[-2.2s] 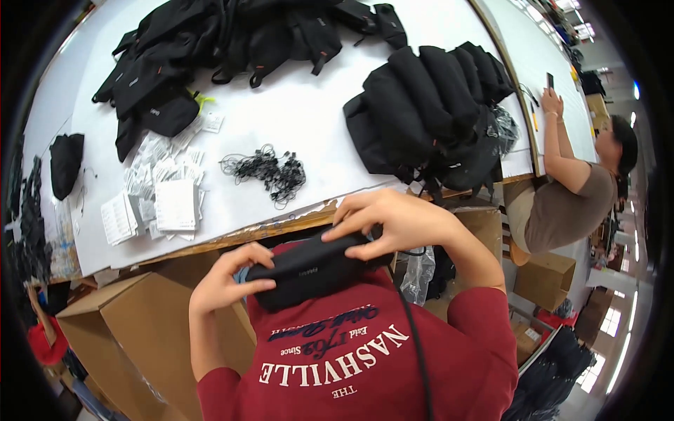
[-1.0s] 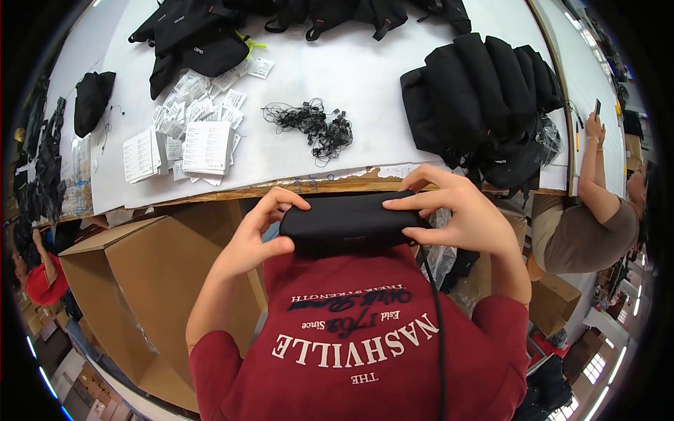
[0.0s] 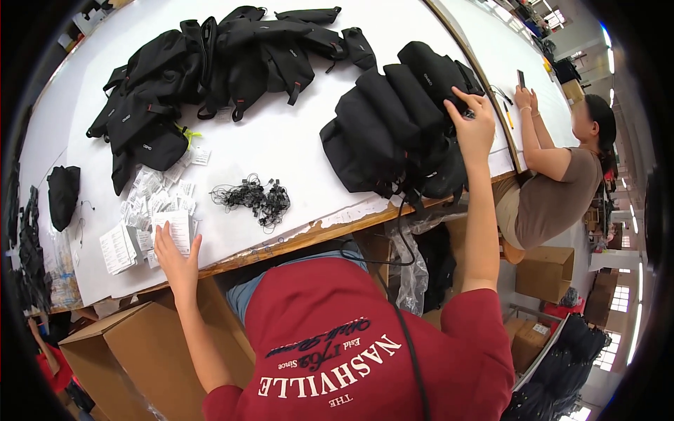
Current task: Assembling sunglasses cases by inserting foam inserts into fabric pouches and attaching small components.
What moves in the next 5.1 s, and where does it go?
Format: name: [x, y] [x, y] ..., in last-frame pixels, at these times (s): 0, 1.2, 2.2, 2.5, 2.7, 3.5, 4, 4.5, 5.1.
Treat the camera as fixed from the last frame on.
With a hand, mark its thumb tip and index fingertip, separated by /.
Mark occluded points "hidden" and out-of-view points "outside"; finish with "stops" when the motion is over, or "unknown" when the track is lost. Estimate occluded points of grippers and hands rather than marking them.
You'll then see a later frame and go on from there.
black fabric zip pouch: [435, 74] [417, 91] stops
black and white folded hang tag: [173, 232] [161, 233] [154, 236] [150, 237] [146, 239] [193, 249] [212, 252] [217, 251] [229, 277]
thin black tag string: hidden hidden [236, 153] [254, 147] [247, 140] [264, 135] [253, 216] [261, 232] [255, 251]
left hand: [198, 239]/[164, 222] [190, 233]/[152, 221] [185, 230]/[138, 218] [181, 230]/[134, 223] [175, 230]/[131, 226] [215, 232]/[209, 231] [236, 237]/[226, 227] [242, 238]/[233, 230] [243, 251]/[247, 249]
right hand: [448, 102]/[455, 89] [223, 184]/[226, 180] [229, 141]/[235, 139] [254, 124]/[249, 123] [257, 124]/[253, 119] [285, 140]/[279, 149] [253, 214]/[252, 218] [252, 226]/[256, 223] [260, 249]/[257, 244]

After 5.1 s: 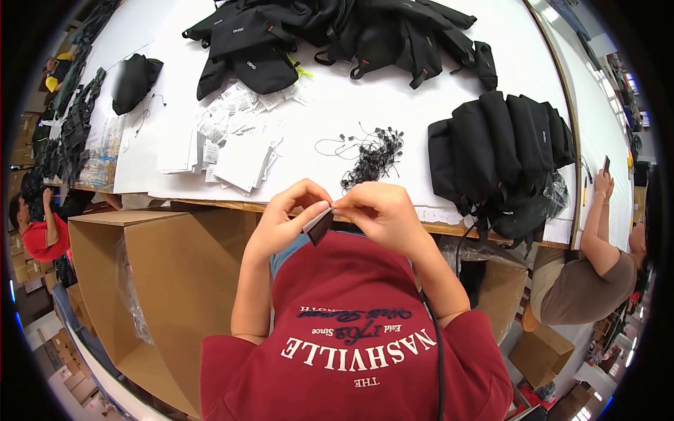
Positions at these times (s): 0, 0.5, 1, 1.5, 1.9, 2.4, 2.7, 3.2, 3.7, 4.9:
black fabric zip pouch: [379, 45] [379, 45] [382, 57] [356, 137] [348, 146] [344, 150] [344, 151] [344, 152] [345, 150] [330, 197]
black and white folded hang tag: [318, 225] [342, 187] [362, 199] [359, 198] [355, 197] [350, 196] [353, 197] [367, 199] [377, 201] hidden
thin black tag string: [334, 208] [347, 172] [373, 193] [366, 196] [360, 198] [351, 201] [351, 205] [349, 208] [354, 223] hidden
left hand: [321, 203]/[325, 203] [341, 160]/[340, 163] [370, 94]/[363, 91] [351, 180]/[355, 172] [335, 190]/[335, 186] [333, 196]/[332, 192] [344, 206]/[342, 205] [343, 211]/[340, 207] [347, 225]/[344, 220] [306, 210]/[319, 197]
right hand: [341, 209]/[341, 203] [352, 190]/[356, 196] [372, 196]/[371, 200] [366, 188]/[366, 183] [348, 203]/[346, 193] [373, 196]/[369, 189] [362, 194]/[363, 185] [356, 199]/[360, 192] [398, 173]/[392, 172] [355, 205]/[364, 201]

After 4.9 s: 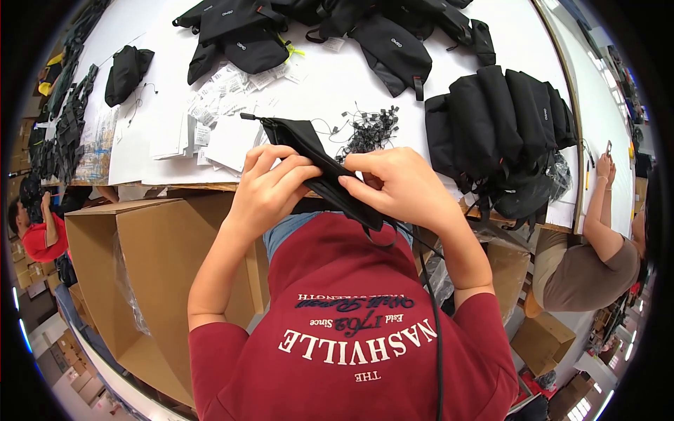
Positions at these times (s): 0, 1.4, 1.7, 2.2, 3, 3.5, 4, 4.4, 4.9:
black fabric zip pouch: [321, 171] [329, 259] [336, 265] [331, 210] [336, 198] [347, 161] [304, 137] [343, 174] [348, 205]
black and white folded hang tag: hidden [427, 126] [390, 148] [423, 129] hidden hidden hidden hidden hidden
thin black tag string: hidden [408, 173] [398, 211] [413, 175] hidden hidden hidden hidden hidden
small white sachet: hidden hidden hidden hidden [264, 87] [340, 131] hidden hidden hidden
left hand: [299, 187]/[311, 173] [314, 262]/[304, 263] [323, 273]/[308, 276] [307, 235]/[303, 223] [290, 106]/[279, 95] [323, 124]/[323, 115] [295, 141]/[306, 126] [332, 164]/[334, 146] [338, 188]/[350, 168]
right hand: [348, 180]/[358, 176] [433, 134]/[420, 136] [405, 151]/[389, 173] [416, 140]/[422, 165] [362, 221]/[374, 210] [373, 187]/[380, 180] [361, 174]/[365, 173] [398, 139]/[406, 127] [384, 152]/[389, 149]

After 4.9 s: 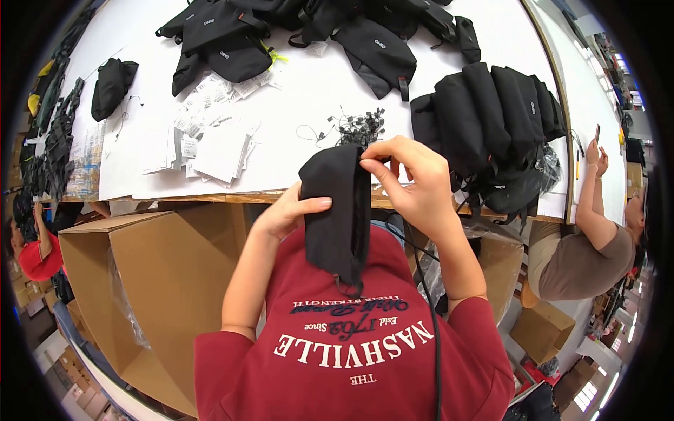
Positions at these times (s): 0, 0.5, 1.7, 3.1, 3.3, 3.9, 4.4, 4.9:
black fabric zip pouch: [337, 213] [331, 204] [304, 186] [281, 166] [280, 169] [280, 166] [321, 179] [322, 183]
left hand: [327, 195]/[338, 173] [312, 124]/[326, 133] [294, 110]/[309, 123] [258, 81]/[267, 107] [262, 87]/[270, 113] [256, 85]/[269, 107] [269, 146]/[294, 147] [284, 195]/[267, 167]
right hand: [371, 158]/[375, 154] [350, 175]/[354, 170] [328, 194]/[330, 186] [312, 236]/[315, 229] [308, 234]/[312, 229] [309, 230]/[314, 223] [369, 188]/[355, 166] [366, 179]/[371, 146]

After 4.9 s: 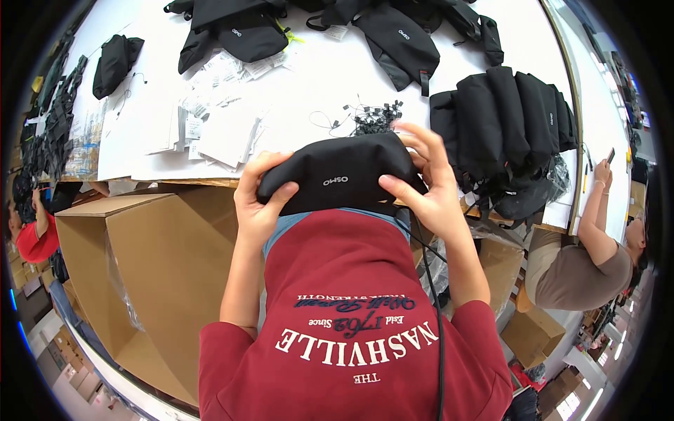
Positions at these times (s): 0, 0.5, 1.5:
black fabric zip pouch: [339, 175] [346, 196] [563, 127]
left hand: [296, 184]/[280, 153] [301, 195]/[304, 173] [247, 138]/[222, 118]
right hand: [386, 175]/[393, 141] [392, 209]/[390, 179] [556, 145]/[561, 144]

